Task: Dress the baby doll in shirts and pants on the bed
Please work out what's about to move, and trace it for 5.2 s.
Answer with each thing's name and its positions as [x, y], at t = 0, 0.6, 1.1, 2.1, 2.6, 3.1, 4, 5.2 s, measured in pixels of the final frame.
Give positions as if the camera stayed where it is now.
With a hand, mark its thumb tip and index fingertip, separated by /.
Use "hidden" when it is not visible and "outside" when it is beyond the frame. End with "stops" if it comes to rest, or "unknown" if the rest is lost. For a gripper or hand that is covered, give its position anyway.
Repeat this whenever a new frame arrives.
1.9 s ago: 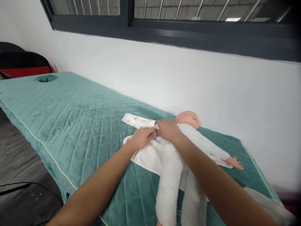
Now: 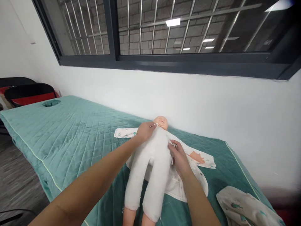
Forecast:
baby doll: [155, 149] [157, 153] [154, 152] [154, 156] [154, 155] [153, 149] [151, 141] [149, 144]
white printed baby shirt: [139, 142] [142, 137] [144, 145] [144, 149] [145, 146] [145, 143] [178, 175] [196, 168]
left hand: [156, 125]/[158, 127] [159, 136]/[157, 137] [135, 173]/[138, 158] [140, 173]/[142, 177] [147, 179]/[153, 167] [193, 158]/[194, 154] [186, 149]/[188, 148] [189, 155]/[179, 153]
right hand: [169, 143]/[169, 141] [167, 145]/[165, 140] [167, 146]/[166, 141] [167, 146]/[165, 141] [193, 151]/[190, 150] [199, 162]/[198, 158] [184, 157]/[190, 163] unknown

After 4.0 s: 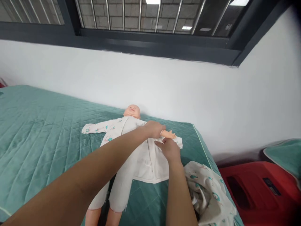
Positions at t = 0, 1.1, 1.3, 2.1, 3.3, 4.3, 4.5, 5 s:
baby doll: [128, 131] [126, 133] [126, 134] [126, 145] [122, 150] stops
white printed baby shirt: [148, 160] [157, 152] [160, 149] [129, 138] [113, 138] [118, 140] stops
left hand: [159, 134]/[161, 133] [161, 139]/[154, 139] [157, 138]/[154, 139] [136, 125]/[136, 123] [94, 160]/[102, 152] [88, 163]/[90, 163] [88, 163]/[90, 164] [90, 162]/[91, 163]

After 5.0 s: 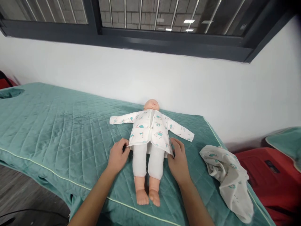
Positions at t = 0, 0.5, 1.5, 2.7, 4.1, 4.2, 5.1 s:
baby doll: [150, 138] [150, 138] [154, 134] [153, 132] stops
white printed baby shirt: [150, 129] [151, 128] [155, 124] [154, 124] [154, 122] [154, 122] [170, 125]
left hand: [128, 147]/[128, 147] [126, 135]/[126, 131] [123, 111]/[124, 110] [123, 119]/[121, 114] [141, 141]/[143, 134] [142, 142]/[144, 134] unknown
right hand: [172, 154]/[169, 138] [179, 142]/[176, 137] [185, 123]/[186, 121] [156, 106]/[156, 109] [168, 164]/[168, 153] [168, 164]/[168, 153] [178, 139]/[178, 141]

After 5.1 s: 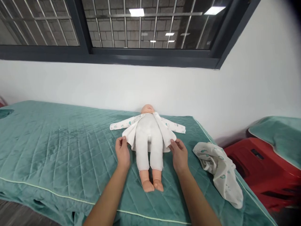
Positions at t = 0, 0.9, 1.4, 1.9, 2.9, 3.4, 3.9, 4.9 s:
white printed baby pants: [220, 168] [216, 165] [162, 153] [146, 152] [149, 150] [151, 137] [155, 163] [144, 176]
right hand: [171, 140]/[172, 142] [216, 164]/[222, 157] [174, 178]/[163, 169] [158, 165]/[162, 143] [177, 155]/[185, 147] unknown

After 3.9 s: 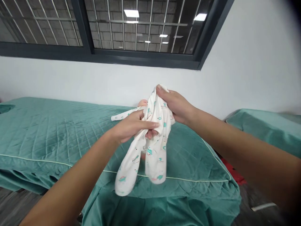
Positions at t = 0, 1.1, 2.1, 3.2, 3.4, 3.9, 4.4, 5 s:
white printed baby pants: [150, 138] [143, 152] [150, 161] [150, 145] [153, 140] [152, 130] [146, 132] [146, 131]
left hand: [160, 124]/[157, 123] [149, 133]/[151, 132] unknown
right hand: [157, 84]/[151, 99] [148, 135]/[142, 134] [158, 150]/[154, 153] [163, 132]/[159, 133] [165, 131]/[161, 132] [163, 123]/[159, 124] [153, 130]/[154, 127] [150, 120]/[151, 122]

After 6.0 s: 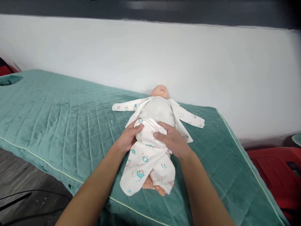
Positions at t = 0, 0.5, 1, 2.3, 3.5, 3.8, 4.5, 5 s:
white printed baby pants: [148, 154] [152, 154] [147, 153] [151, 176] [146, 179] [147, 180] [147, 175] [148, 165]
left hand: [146, 125]/[149, 123] [154, 141]/[156, 127] [145, 125]/[146, 126] [143, 160]/[150, 153] [131, 186]/[128, 181] [135, 192]/[130, 187] [130, 161]/[129, 157] [132, 134]/[136, 128]
right hand: [152, 134]/[150, 130] [158, 127]/[155, 122] [145, 147]/[143, 137] [149, 149]/[148, 145] [147, 155]/[146, 156] [148, 154]/[145, 156] [145, 164]/[148, 158] [147, 151]/[149, 149]

